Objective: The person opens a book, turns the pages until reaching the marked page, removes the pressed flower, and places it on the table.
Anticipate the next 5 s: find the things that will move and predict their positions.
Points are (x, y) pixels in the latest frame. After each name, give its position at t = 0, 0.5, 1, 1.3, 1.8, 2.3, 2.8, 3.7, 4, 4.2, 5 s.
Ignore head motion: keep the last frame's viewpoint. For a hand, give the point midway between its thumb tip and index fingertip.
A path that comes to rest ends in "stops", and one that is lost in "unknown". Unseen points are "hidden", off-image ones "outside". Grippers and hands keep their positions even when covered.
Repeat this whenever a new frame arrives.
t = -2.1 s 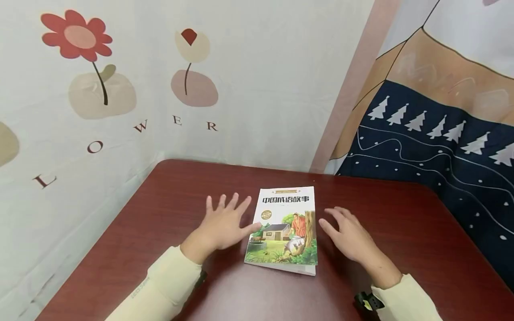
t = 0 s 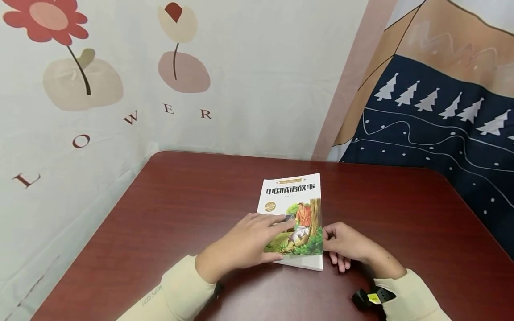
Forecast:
illustrated Chinese storybook: (289, 218) (287, 219) (285, 219) (285, 219) (285, 220) (285, 219) (287, 218) (274, 215) (271, 215) (268, 215) (263, 216)
left hand: (283, 243) (286, 236) (282, 223) (281, 223) (280, 225) (271, 218) (255, 213) (222, 214) (210, 214) (203, 217) (230, 227)

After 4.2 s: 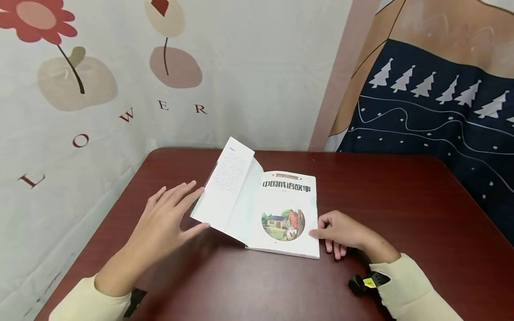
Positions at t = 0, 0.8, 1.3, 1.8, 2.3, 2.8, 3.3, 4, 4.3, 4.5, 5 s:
left hand: (197, 210) (225, 219) (265, 222) (274, 236) (274, 240) (273, 239) (274, 238) (272, 238) (271, 236) (269, 232) (269, 214)

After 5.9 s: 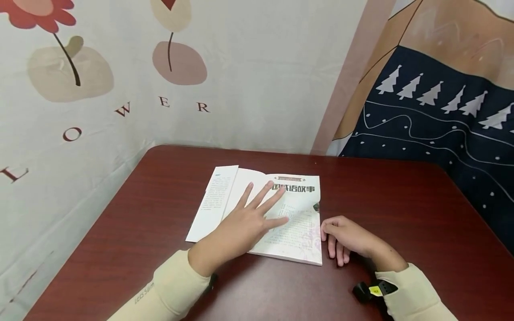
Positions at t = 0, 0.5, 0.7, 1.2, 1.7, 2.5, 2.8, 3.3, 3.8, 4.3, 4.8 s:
left hand: (269, 222) (266, 226) (266, 228) (264, 229) (262, 225) (257, 230) (258, 232) (263, 243) (264, 244) stops

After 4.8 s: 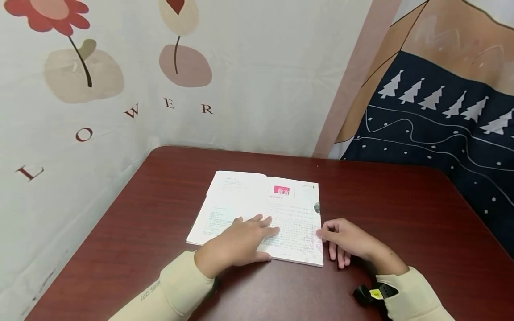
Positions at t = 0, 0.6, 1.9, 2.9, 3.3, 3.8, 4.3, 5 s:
left hand: (268, 244) (268, 244) (267, 239) (270, 230) (272, 216) (272, 220) (270, 229) (266, 229)

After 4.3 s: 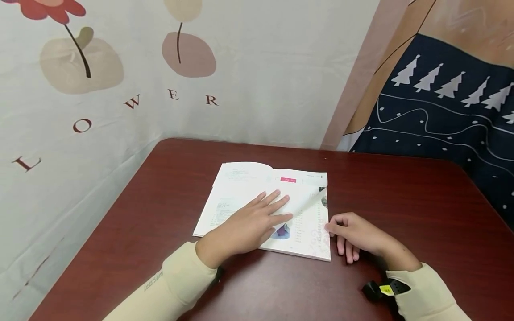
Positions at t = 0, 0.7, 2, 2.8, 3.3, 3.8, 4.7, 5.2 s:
left hand: (276, 224) (272, 223) (274, 225) (269, 224) (269, 222) (266, 222) (262, 223) (265, 229)

